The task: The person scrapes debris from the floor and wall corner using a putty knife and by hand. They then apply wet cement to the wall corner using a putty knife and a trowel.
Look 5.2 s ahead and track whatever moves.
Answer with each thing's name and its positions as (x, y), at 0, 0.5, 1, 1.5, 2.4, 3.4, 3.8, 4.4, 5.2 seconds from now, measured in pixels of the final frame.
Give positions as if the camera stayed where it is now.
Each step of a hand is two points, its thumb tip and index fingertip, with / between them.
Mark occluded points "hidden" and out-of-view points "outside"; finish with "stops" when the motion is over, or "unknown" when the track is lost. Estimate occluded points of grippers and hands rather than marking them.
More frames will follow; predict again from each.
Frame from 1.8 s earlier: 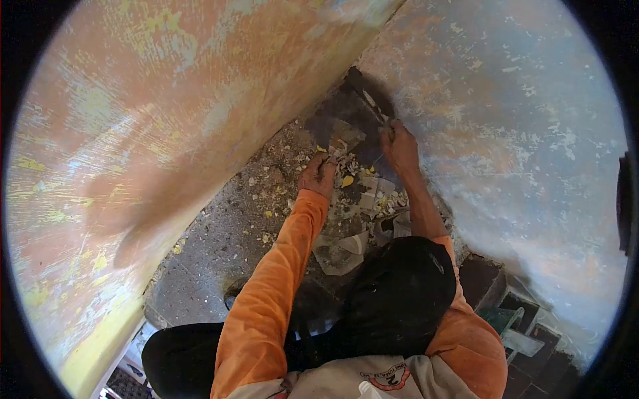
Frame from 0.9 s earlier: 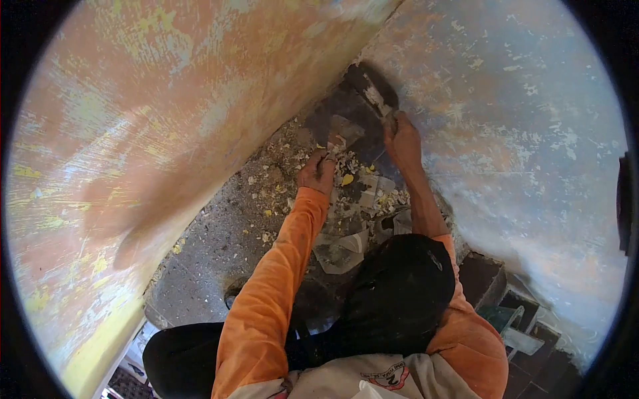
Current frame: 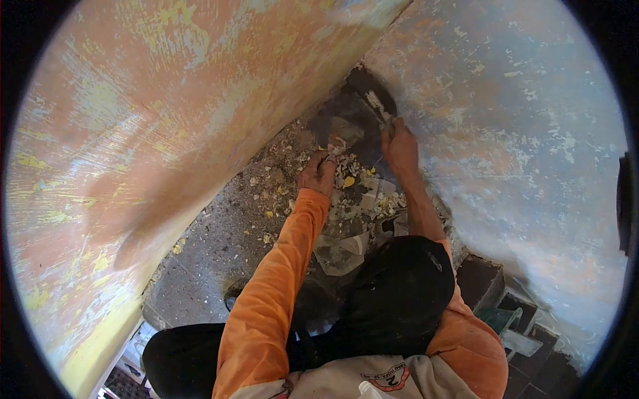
pointed metal trowel: (380, 105) (373, 106) (394, 127) (396, 135) (402, 178) (395, 129) (401, 132) (397, 130) (386, 121)
putty knife: (338, 142) (336, 144) (340, 145) (344, 149) (341, 142) (349, 149) (352, 142) (345, 142) (340, 142)
left hand: (331, 161)/(327, 156) (330, 159)/(325, 158) (333, 165)/(325, 160) (337, 166)/(331, 158) (340, 163)/(331, 153) (344, 167)/(336, 161) (351, 161)/(341, 153) (342, 160)/(333, 153) (335, 160)/(327, 153)
right hand: (386, 128)/(396, 120) (375, 129)/(385, 121) (399, 147)/(405, 143) (400, 162)/(409, 155) (399, 199)/(406, 192) (395, 151)/(405, 145) (401, 158)/(411, 153) (398, 156)/(408, 150) (388, 143)/(398, 135)

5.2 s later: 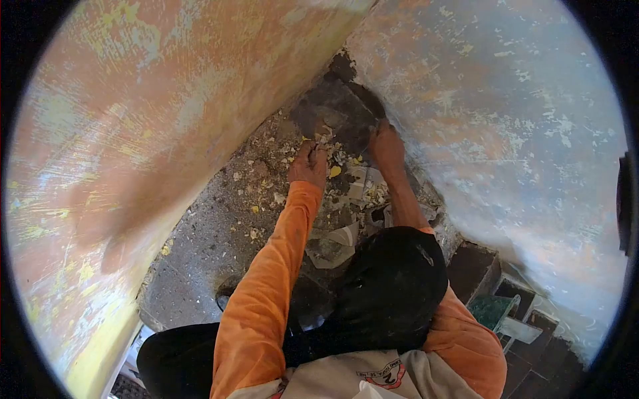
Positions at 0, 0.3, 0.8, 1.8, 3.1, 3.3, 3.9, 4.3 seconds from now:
pointed metal trowel: (371, 107) (367, 104) (369, 103) (361, 101) (366, 81) (359, 95) (395, 79) (381, 125)
left hand: (318, 150)/(311, 143) (319, 150)/(310, 141) (316, 150)/(307, 143) (318, 151)/(307, 143) (309, 149)/(297, 140) (311, 148)/(303, 142) stops
right hand: (375, 129)/(384, 121) (370, 130)/(381, 123) (372, 129)/(382, 121) (362, 124)/(374, 118) (368, 103)/(378, 97) (363, 114)/(373, 109) (388, 112)/(399, 106) (379, 149)/(393, 138)

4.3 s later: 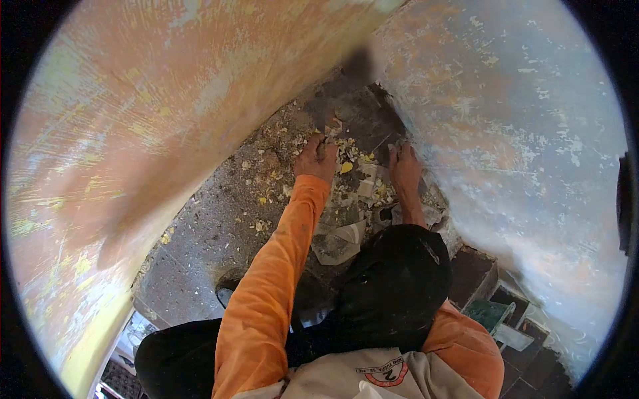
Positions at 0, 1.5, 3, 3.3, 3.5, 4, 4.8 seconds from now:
pointed metal trowel: (395, 125) (413, 148) (382, 108) (373, 104) (369, 99) (368, 99) (389, 117)
putty knife: (333, 124) (351, 123) (333, 119) (334, 117) (335, 114) stops
left hand: (332, 144)/(321, 137) (348, 139)/(336, 132) (331, 138)/(319, 129) (332, 135)/(320, 126) (334, 133)/(321, 126) (334, 131)/(322, 124) (330, 129)/(319, 121)
right hand: (392, 149)/(406, 138) (410, 176)/(419, 171) (391, 129)/(398, 124) (384, 118)/(390, 116) (381, 113)/(387, 117) (379, 114)/(384, 115) (397, 131)/(403, 139)

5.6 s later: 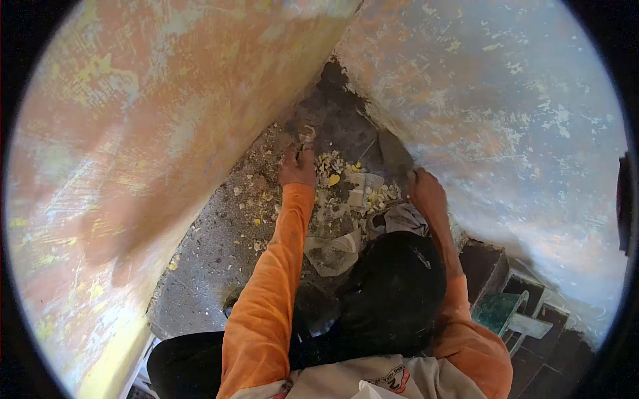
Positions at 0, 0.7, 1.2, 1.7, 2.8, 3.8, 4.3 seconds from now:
pointed metal trowel: (397, 160) (382, 150) (380, 124) (380, 128) (370, 132) (361, 120) (358, 118)
putty knife: (308, 132) (335, 141) (332, 146) (323, 141) (317, 136) stops
left hand: (307, 150)/(294, 147) (335, 160)/(320, 149) (331, 164)/(318, 155) (323, 156)/(310, 150) (318, 155)/(303, 146) stops
right hand: (410, 174)/(416, 172) (393, 186)/(399, 173) (389, 155)/(394, 143) (386, 155)/(393, 146) (388, 147)/(394, 153) (376, 132)/(384, 136) (372, 132)/(378, 137)

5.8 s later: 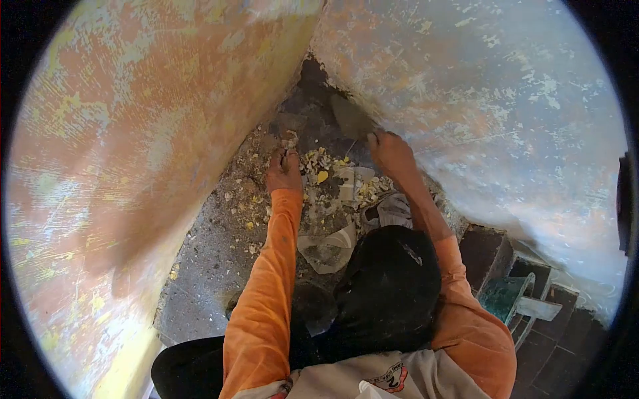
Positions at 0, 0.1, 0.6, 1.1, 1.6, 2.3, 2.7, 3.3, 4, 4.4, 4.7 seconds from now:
pointed metal trowel: (355, 123) (335, 110) (362, 139) (355, 136) (341, 102) (334, 110) (339, 119) (344, 117) (344, 123) (354, 122) (320, 98)
putty knife: (290, 136) (289, 137) (291, 135) (308, 137) (298, 141) (285, 138) stops
left hand: (293, 152)/(281, 149) (289, 154)/(275, 151) (291, 153)/(279, 150) (310, 151)/(298, 144) (300, 159)/(288, 153) (290, 154)/(281, 149) (290, 154)/(280, 149) stops
right hand: (372, 136)/(379, 141) (352, 124)/(361, 129) (378, 156)/(385, 156) (376, 174)/(381, 158) (347, 129)/(353, 119) (348, 126)/(354, 126) (353, 134)/(361, 134) (359, 136)/(367, 135) (353, 138)/(363, 143) (368, 141)/(374, 140) (332, 113)/(340, 114)

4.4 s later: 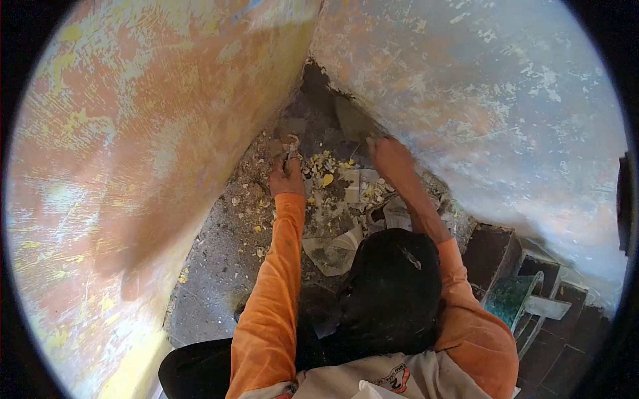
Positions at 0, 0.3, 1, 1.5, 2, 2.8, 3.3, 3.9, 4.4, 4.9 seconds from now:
pointed metal trowel: (356, 125) (322, 102) (368, 129) (360, 134) (370, 155) (359, 111) (351, 127) (342, 113) (350, 114) (353, 116)
putty knife: (291, 141) (286, 142) (282, 145) (274, 149) (309, 141) (292, 145) stops
left hand: (294, 156)/(285, 153) (290, 156)/(280, 154) (287, 158)/(276, 156) (279, 161)/(267, 156) (311, 156)/(300, 150) (294, 163)/(285, 160) (294, 162)/(284, 157) stops
right hand: (371, 143)/(377, 141) (335, 117)/(343, 117) (385, 145)/(390, 145) (370, 146)/(379, 153) (381, 184)/(386, 176) (366, 144)/(373, 134) (371, 147)/(375, 141) (370, 160)/(363, 140) (366, 153)/(363, 133) (372, 150)/(371, 131)

